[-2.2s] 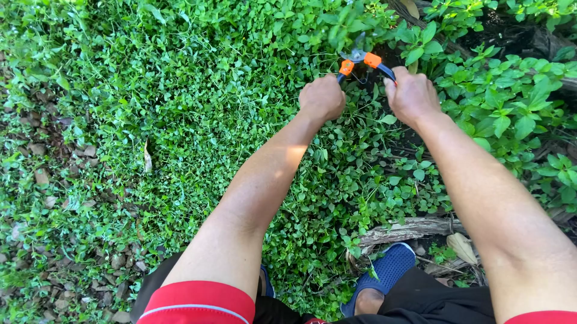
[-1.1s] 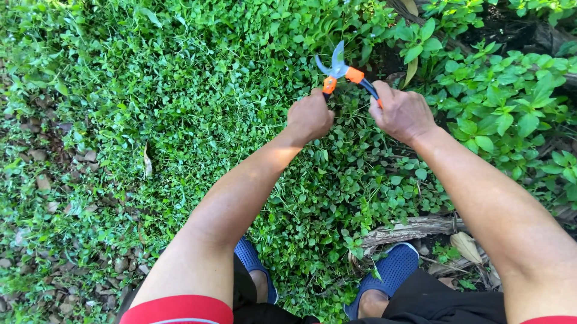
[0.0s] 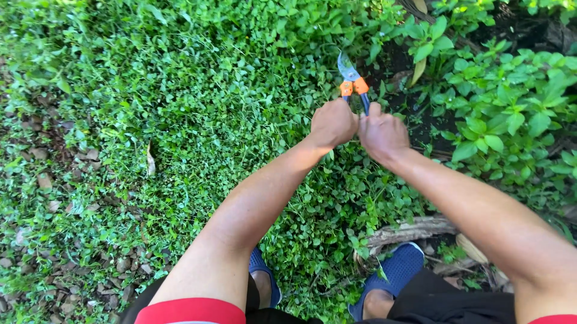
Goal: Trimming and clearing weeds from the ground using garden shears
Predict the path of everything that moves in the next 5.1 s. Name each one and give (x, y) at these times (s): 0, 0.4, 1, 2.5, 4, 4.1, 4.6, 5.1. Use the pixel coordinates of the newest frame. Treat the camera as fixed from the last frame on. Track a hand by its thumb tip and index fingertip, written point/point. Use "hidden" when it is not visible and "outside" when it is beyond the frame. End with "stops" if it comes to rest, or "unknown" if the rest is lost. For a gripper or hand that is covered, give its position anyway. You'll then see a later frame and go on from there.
orange and black garden shears: (352, 86) (382, 72) (397, 87) (307, 105) (236, 83) (248, 87) (237, 96) (208, 100)
left hand: (353, 118)/(349, 119) (361, 101)/(353, 97) (373, 106)/(366, 103) (288, 133)/(282, 131) (231, 121)/(234, 119) (239, 125)/(239, 123) (231, 132)/(232, 132) (225, 124)/(233, 127)
right hand: (362, 116)/(367, 119) (405, 101)/(413, 101) (395, 126)/(405, 129) (335, 129)/(347, 126) (262, 104)/(271, 101) (276, 105)/(287, 102) (263, 111)/(277, 110) (227, 125)/(235, 117)

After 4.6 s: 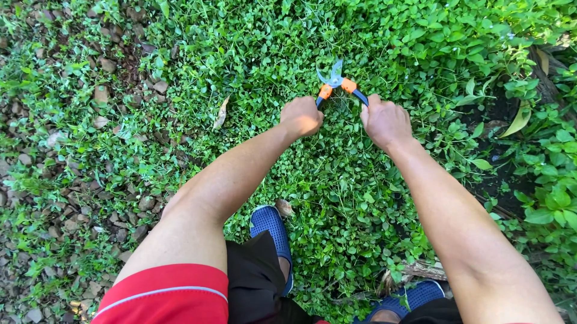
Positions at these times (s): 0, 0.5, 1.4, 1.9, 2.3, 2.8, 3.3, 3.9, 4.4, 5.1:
orange and black garden shears: (337, 87) (317, 81) (314, 86) (404, 124) (399, 132) (440, 124) (437, 120) (433, 121) (454, 142) (474, 155)
left hand: (316, 118)/(312, 119) (325, 110)/(324, 116) (308, 114)/(303, 117) (375, 147)/(369, 141) (383, 162)/(374, 160) (419, 152)/(406, 146) (415, 152)/(403, 150) (431, 151)/(420, 153) (430, 170)/(418, 168) (455, 191)/(441, 186)
right hand: (359, 111)/(369, 115) (328, 112)/(336, 107) (325, 116)/(334, 117) (425, 153)/(435, 154) (397, 175)/(400, 175) (469, 151)/(471, 148) (472, 141)/(470, 139) (424, 157)/(424, 157) (477, 164)/(481, 163) (496, 174)/(498, 175)

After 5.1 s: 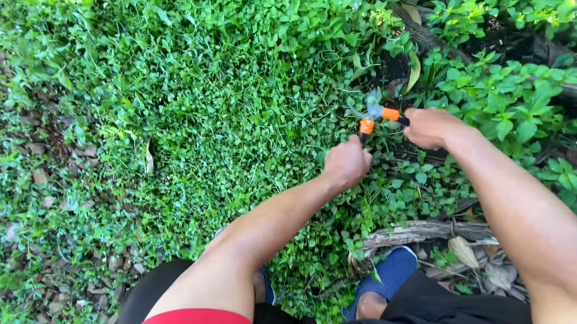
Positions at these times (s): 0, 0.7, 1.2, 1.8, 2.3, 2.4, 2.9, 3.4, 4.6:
orange and black garden shears: (378, 118) (332, 121) (334, 124) (315, 113) (291, 106) (288, 123) (289, 131) (298, 146) (269, 144)
left hand: (368, 157)/(360, 156) (348, 147)/(341, 151) (332, 158)/(325, 158) (309, 148)/(300, 150) (280, 140)/(272, 138) (275, 154)/(269, 151) (274, 155)/(271, 154) (281, 171)/(279, 171) (259, 171)/(258, 167)
right hand: (405, 128)/(411, 128) (353, 143)/(355, 135) (365, 132)/(368, 128) (349, 122)/(352, 121) (326, 117)/(332, 122) (321, 144)/(328, 146) (299, 157)/(310, 156) (313, 169)/(324, 169) (287, 169)/(293, 167)

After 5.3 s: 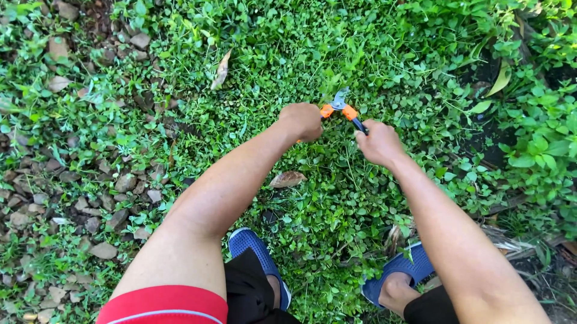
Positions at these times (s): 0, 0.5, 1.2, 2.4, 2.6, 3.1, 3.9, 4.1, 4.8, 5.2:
orange and black garden shears: (338, 110) (320, 106) (317, 106) (275, 108) (266, 109) (273, 102) (307, 119) (309, 110) (326, 104) (353, 95)
left hand: (318, 130)/(309, 126) (295, 129)/(289, 127) (301, 126)/(294, 125) (272, 135)/(265, 134) (276, 137)/(270, 137) (266, 132)/(260, 127) (291, 148)/(287, 145) (294, 135)/(288, 134) (308, 136)/(306, 132) (331, 120)/(329, 119)
right hand: (355, 140)/(355, 137) (340, 138)/(341, 138) (331, 141)/(332, 133) (297, 132)/(293, 127) (273, 144)/(274, 138) (294, 130)/(291, 121) (329, 141)/(327, 134) (330, 137)/(329, 130) (352, 122)/(351, 115) (375, 120)/(374, 115)

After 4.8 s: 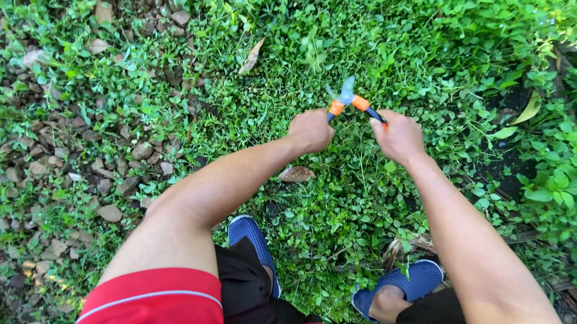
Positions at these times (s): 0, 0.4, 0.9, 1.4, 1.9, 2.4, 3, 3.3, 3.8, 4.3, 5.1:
orange and black garden shears: (348, 103) (376, 100) (357, 83) (390, 111) (382, 117) (420, 111) (402, 109) (399, 91) (380, 70) (397, 78) (388, 98)
left hand: (325, 132)/(324, 129) (350, 122)/(347, 120) (348, 113)/(342, 116) (360, 128)/(354, 127) (377, 141)/(370, 139) (401, 121)/(392, 121) (396, 130)/(389, 133) (371, 109)/(367, 110) (358, 95)/(349, 100) (381, 105)/(372, 112) (386, 127)/(378, 133)
right hand: (370, 125)/(371, 119) (394, 128)/(394, 123) (371, 114)/(367, 111) (401, 138)/(402, 141) (371, 142)/(372, 145) (409, 139)/(415, 142) (394, 139)/(392, 143) (413, 124)/(412, 122) (403, 96)/(401, 101) (401, 112)/(401, 114) (384, 124)/(386, 131)

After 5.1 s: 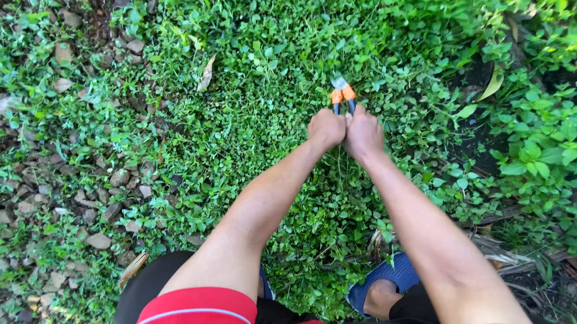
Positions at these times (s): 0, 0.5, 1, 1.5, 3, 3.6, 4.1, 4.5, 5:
orange and black garden shears: (343, 94) (377, 94) (370, 106) (405, 116) (440, 129) (426, 112) (432, 141) (445, 122) (439, 121)
left hand: (344, 122)/(340, 129) (350, 121)/(348, 123) (353, 132)/(350, 136) (373, 136)/(369, 135) (413, 153)/(406, 153) (416, 144)/(407, 144) (400, 157)/(395, 156) (419, 137)/(414, 138) (428, 145)/(420, 147)
right hand: (343, 120)/(348, 125) (396, 121)/(399, 119) (378, 133)/(379, 137) (417, 148)/(418, 153) (462, 149)/(466, 147) (427, 142)/(426, 139) (442, 173)/(443, 171) (447, 152)/(445, 153) (417, 145)/(414, 151)

